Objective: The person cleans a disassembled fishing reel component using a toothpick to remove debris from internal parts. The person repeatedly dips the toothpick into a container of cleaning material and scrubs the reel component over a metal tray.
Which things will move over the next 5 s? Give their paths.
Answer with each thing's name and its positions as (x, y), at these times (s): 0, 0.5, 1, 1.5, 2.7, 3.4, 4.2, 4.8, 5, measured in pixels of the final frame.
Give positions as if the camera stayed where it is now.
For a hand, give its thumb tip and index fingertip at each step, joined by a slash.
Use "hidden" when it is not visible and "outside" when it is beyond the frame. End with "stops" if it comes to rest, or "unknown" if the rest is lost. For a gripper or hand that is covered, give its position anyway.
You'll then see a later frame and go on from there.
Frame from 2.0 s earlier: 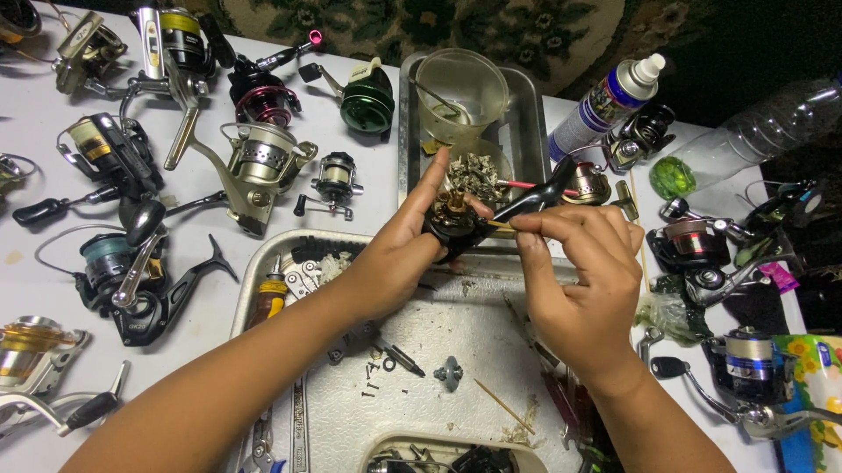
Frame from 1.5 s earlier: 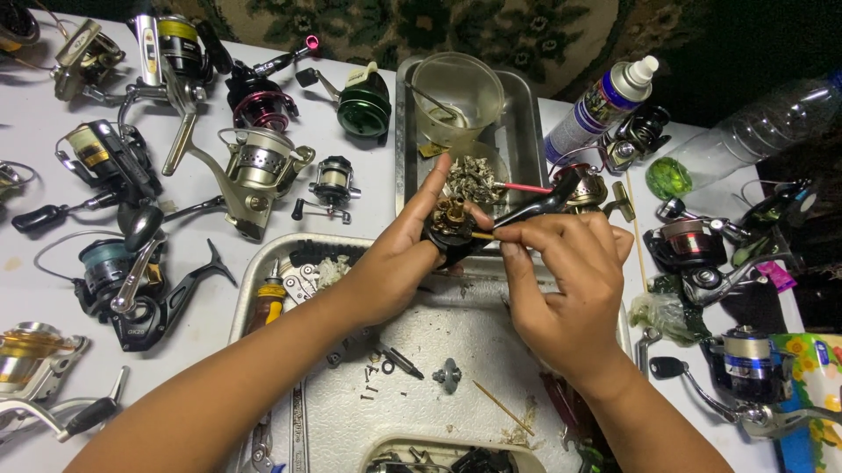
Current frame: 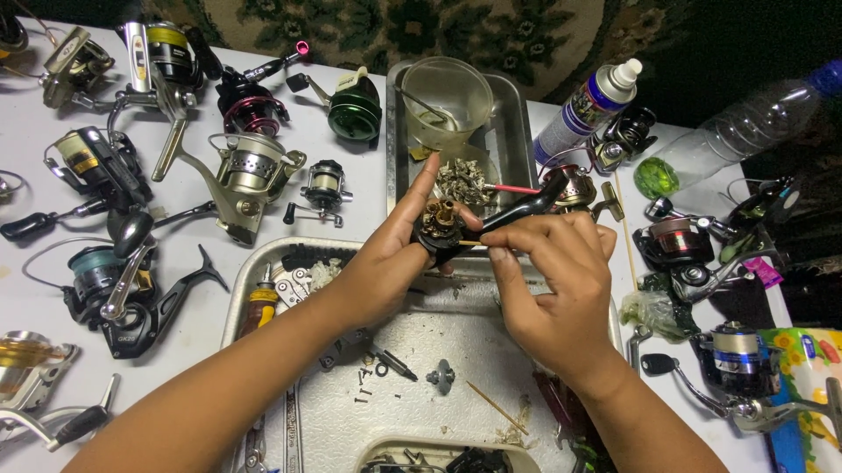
black fishing reel body: (445, 234) (441, 232) (386, 186) (383, 186) (381, 190) (418, 212) (443, 237) (446, 241) (448, 242)
short wooden toothpick: (471, 243) (494, 232) (518, 172) (484, 192) (488, 195) (496, 193) (469, 215) (463, 218) (465, 221)
left hand: (451, 235)/(438, 154) (450, 231)/(430, 156) (382, 203)/(348, 129) (378, 202)/(346, 131) (376, 205)/(346, 131) (420, 214)/(395, 141) (434, 241)/(434, 160) (431, 252)/(440, 162) (432, 253)/(441, 163)
right hand: (494, 250)/(487, 243) (517, 239)/(510, 232) (531, 183)/(525, 168) (500, 206)/(492, 192) (477, 203)/(510, 201) (517, 197)/(510, 179) (489, 215)/(486, 204) (480, 219)/(477, 210) (479, 221)/(479, 214)

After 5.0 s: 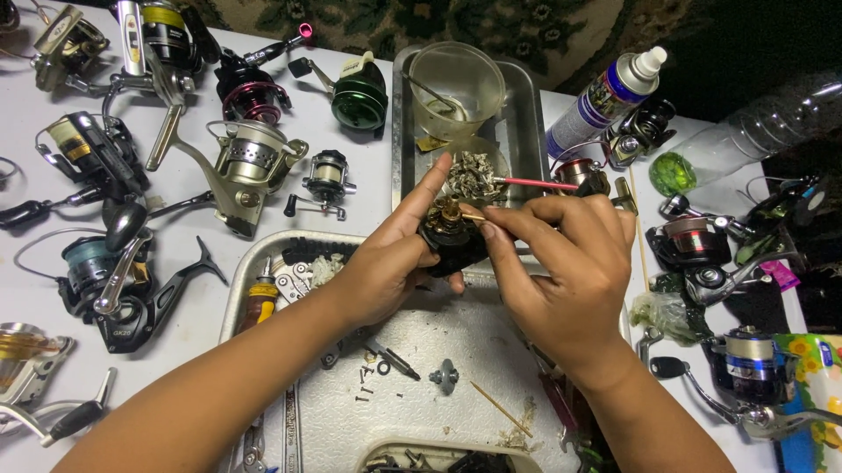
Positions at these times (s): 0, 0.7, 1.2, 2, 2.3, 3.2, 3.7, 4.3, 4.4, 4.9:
left hand: (437, 250)/(448, 155) (431, 246)/(444, 154) (444, 244)/(438, 150) (437, 244)/(436, 152) (436, 244)/(438, 152) (429, 190)/(471, 173) (439, 189)/(460, 192) (444, 193)/(452, 192) (445, 196)/(451, 193) (450, 198)/(456, 185)

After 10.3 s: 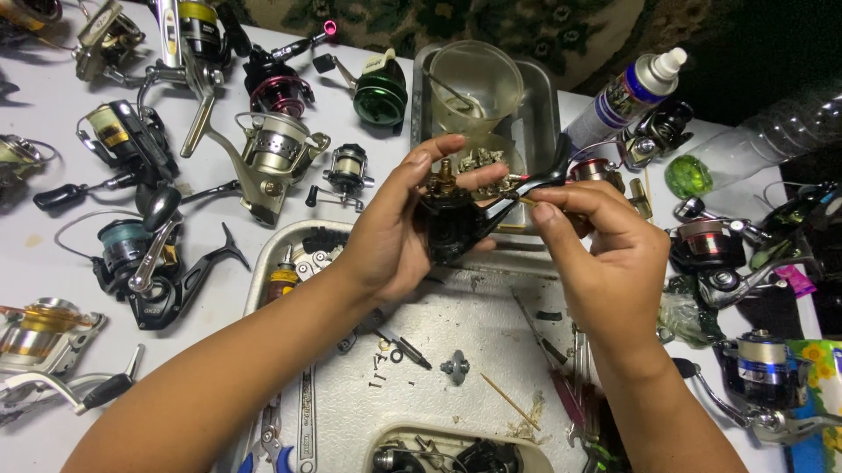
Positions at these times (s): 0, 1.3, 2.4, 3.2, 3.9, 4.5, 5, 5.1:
black fishing reel body: (458, 219) (401, 177) (400, 178) (402, 183) (435, 213) stops
short wooden toothpick: (525, 200) (509, 181) (510, 177) (547, 155) (464, 184) (460, 190) stops
left hand: (432, 157)/(465, 145) (359, 123)/(384, 97) (360, 125)/(384, 97) (367, 130)/(397, 108) (425, 161)/(438, 162) (434, 167)/(443, 171) stops
right hand: (537, 205)/(534, 199) (504, 189)/(510, 171) (506, 180)/(536, 190) (561, 163)/(561, 159) (489, 186)/(491, 181) (478, 194)/(475, 189) stops

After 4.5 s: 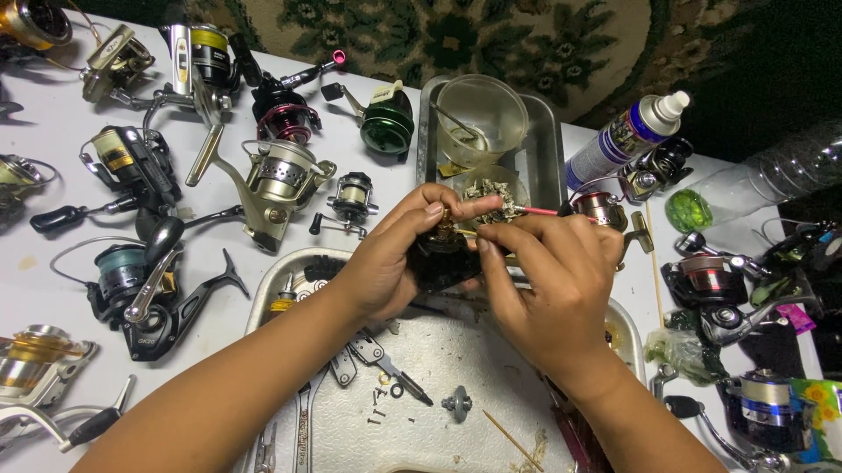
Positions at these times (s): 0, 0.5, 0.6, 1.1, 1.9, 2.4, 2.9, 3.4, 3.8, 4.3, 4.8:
left hand: (443, 207)/(451, 211) (445, 208)/(453, 213) (445, 208)/(451, 211) (448, 209)/(456, 211) (452, 209)/(458, 211) (445, 201)/(471, 201) (451, 209)/(462, 214) stops

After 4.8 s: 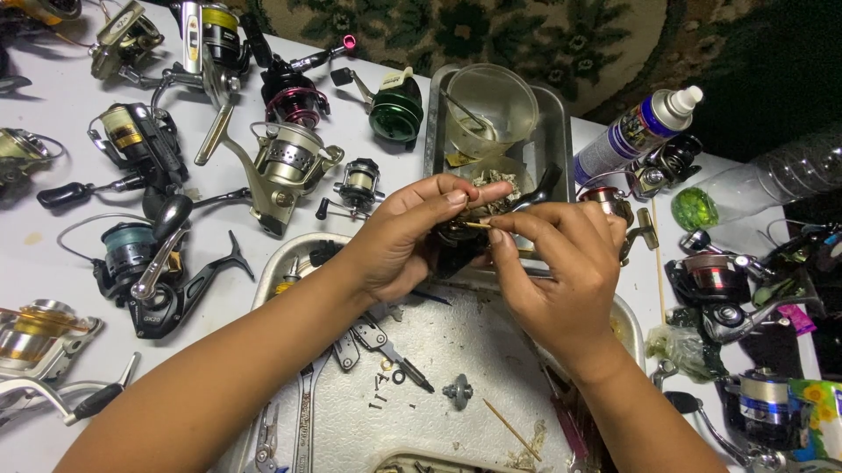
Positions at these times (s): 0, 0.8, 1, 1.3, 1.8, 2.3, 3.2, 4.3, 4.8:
black fishing reel body: (460, 244) (461, 245) (462, 243) (461, 238) (430, 211) (428, 209) (427, 212) (452, 231) (463, 249)
short wooden toothpick: (478, 225) (479, 224) (480, 224) (498, 222) (617, 167) (528, 202) (522, 203) (495, 216) (481, 229)
left hand: (463, 198)/(472, 201) (466, 200)/(471, 200) (467, 202)/(465, 197) (464, 194)/(466, 192) (411, 157)/(427, 135) (384, 148)/(416, 132) (388, 149)/(421, 134) (445, 186)/(453, 193) (461, 207)/(471, 212)
right hand: (498, 226)/(494, 225) (498, 224)/(493, 225) (494, 228)/(494, 227) (509, 224)/(505, 225) (626, 185)/(627, 169) (520, 218)/(535, 191) (517, 206)/(534, 209) (525, 226)/(515, 216) (508, 237)/(502, 231)

